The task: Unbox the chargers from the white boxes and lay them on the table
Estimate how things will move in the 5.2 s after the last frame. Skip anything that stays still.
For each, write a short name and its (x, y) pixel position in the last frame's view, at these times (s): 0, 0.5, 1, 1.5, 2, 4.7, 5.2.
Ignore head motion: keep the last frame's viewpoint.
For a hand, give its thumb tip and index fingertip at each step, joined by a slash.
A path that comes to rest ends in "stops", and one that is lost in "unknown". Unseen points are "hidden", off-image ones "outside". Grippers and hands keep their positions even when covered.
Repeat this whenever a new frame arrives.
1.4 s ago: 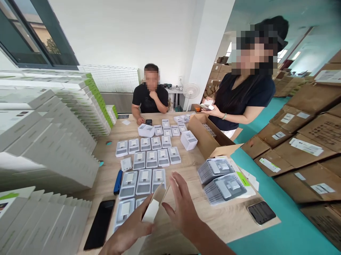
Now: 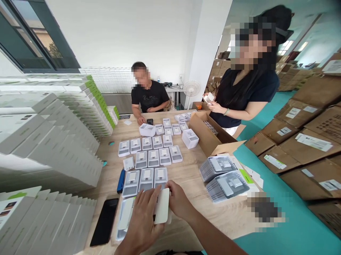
white and green charger box: (161, 207) (151, 201) (155, 195) (150, 214) (158, 192) hidden (81, 232)
left hand: (158, 217)/(162, 187) (146, 188)/(144, 175) (158, 205)/(143, 181) (149, 226)/(153, 180) (158, 195)/(152, 177) unknown
right hand: (164, 195)/(164, 195) (161, 186)/(159, 186) (165, 184)/(160, 175) (171, 194)/(162, 187) (167, 190)/(157, 187) (129, 171)/(129, 168) (126, 171)/(127, 169)

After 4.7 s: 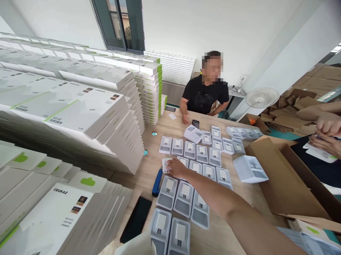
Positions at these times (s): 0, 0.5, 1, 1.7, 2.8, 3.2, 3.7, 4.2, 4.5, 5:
white and green charger box: hidden (128, 252) outside outside outside (201, 248) outside outside outside outside
plastic tray with white charger: (201, 210) (201, 210) (201, 210) hidden (215, 221) (226, 231) outside hidden hidden hidden
small white instruction card: (166, 165) (166, 166) (171, 186) outside hidden hidden hidden hidden hidden hidden
right hand: (167, 173)/(167, 170) (165, 173)/(165, 169) (177, 174)/(173, 179) (208, 243)/(199, 250) (215, 223)/(219, 208) (219, 240)/(226, 219) outside/(239, 247) outside outside outside

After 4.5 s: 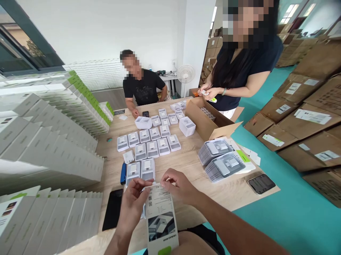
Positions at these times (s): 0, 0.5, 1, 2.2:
white and green charger box: (161, 220) (158, 221) (159, 216) outside
left hand: (150, 185)/(145, 186) (149, 184)/(151, 184) (147, 199)/(152, 193) outside
right hand: (163, 184)/(161, 182) (157, 184)/(158, 185) (161, 189)/(158, 192) (25, 252)/outside

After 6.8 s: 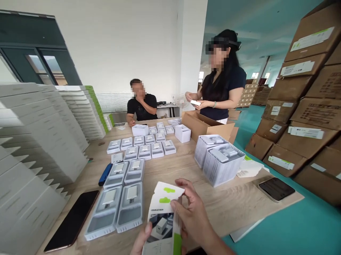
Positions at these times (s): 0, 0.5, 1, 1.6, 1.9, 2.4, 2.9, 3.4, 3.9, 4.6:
white and green charger box: (163, 223) (158, 213) (161, 221) (166, 214) (172, 205) (172, 210) (162, 194) (170, 210) (162, 235) (169, 191)
left hand: (148, 216)/(168, 211) (157, 208)/(164, 198) unknown
right hand: (171, 201)/(171, 193) (171, 239)/(158, 233) (183, 204)/(180, 180) (177, 223)/(168, 223) (189, 200)/(181, 184) (180, 216)/(178, 205) (182, 186)/(178, 169) (185, 198)/(176, 187) (186, 213)/(181, 204) (181, 195)/(174, 200)

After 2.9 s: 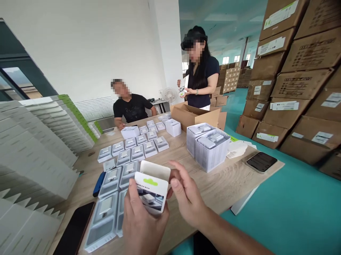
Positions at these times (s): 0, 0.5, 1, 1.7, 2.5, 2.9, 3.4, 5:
white and green charger box: (152, 191) (162, 205) (154, 231) (158, 187) (159, 188) (161, 185) (164, 198) hidden
left hand: (163, 197)/(131, 179) (165, 225)/(145, 180) outside/(160, 181) (152, 194)/(150, 177) (148, 190)/(153, 180) (150, 187)/(154, 179) (152, 188)/(151, 177) unknown
right hand: (170, 179)/(165, 164) (172, 191)/(164, 182) (175, 204)/(170, 197) (169, 189)/(161, 195) (172, 182)/(163, 180) (170, 176)/(165, 175) (172, 181)/(167, 160) (110, 170)/(106, 167)

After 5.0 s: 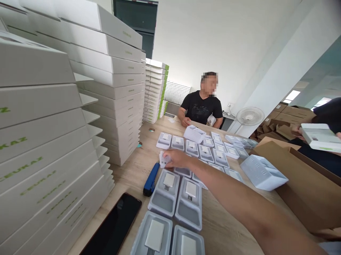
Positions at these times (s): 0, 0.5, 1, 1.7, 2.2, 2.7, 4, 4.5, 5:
plastic tray with white charger: (188, 244) (188, 244) (188, 244) (188, 244) outside outside outside outside outside
small white instruction card: (164, 159) (167, 157) outside hidden hidden hidden hidden hidden hidden
right hand: (166, 166)/(163, 158) (172, 153)/(172, 157) outside unknown

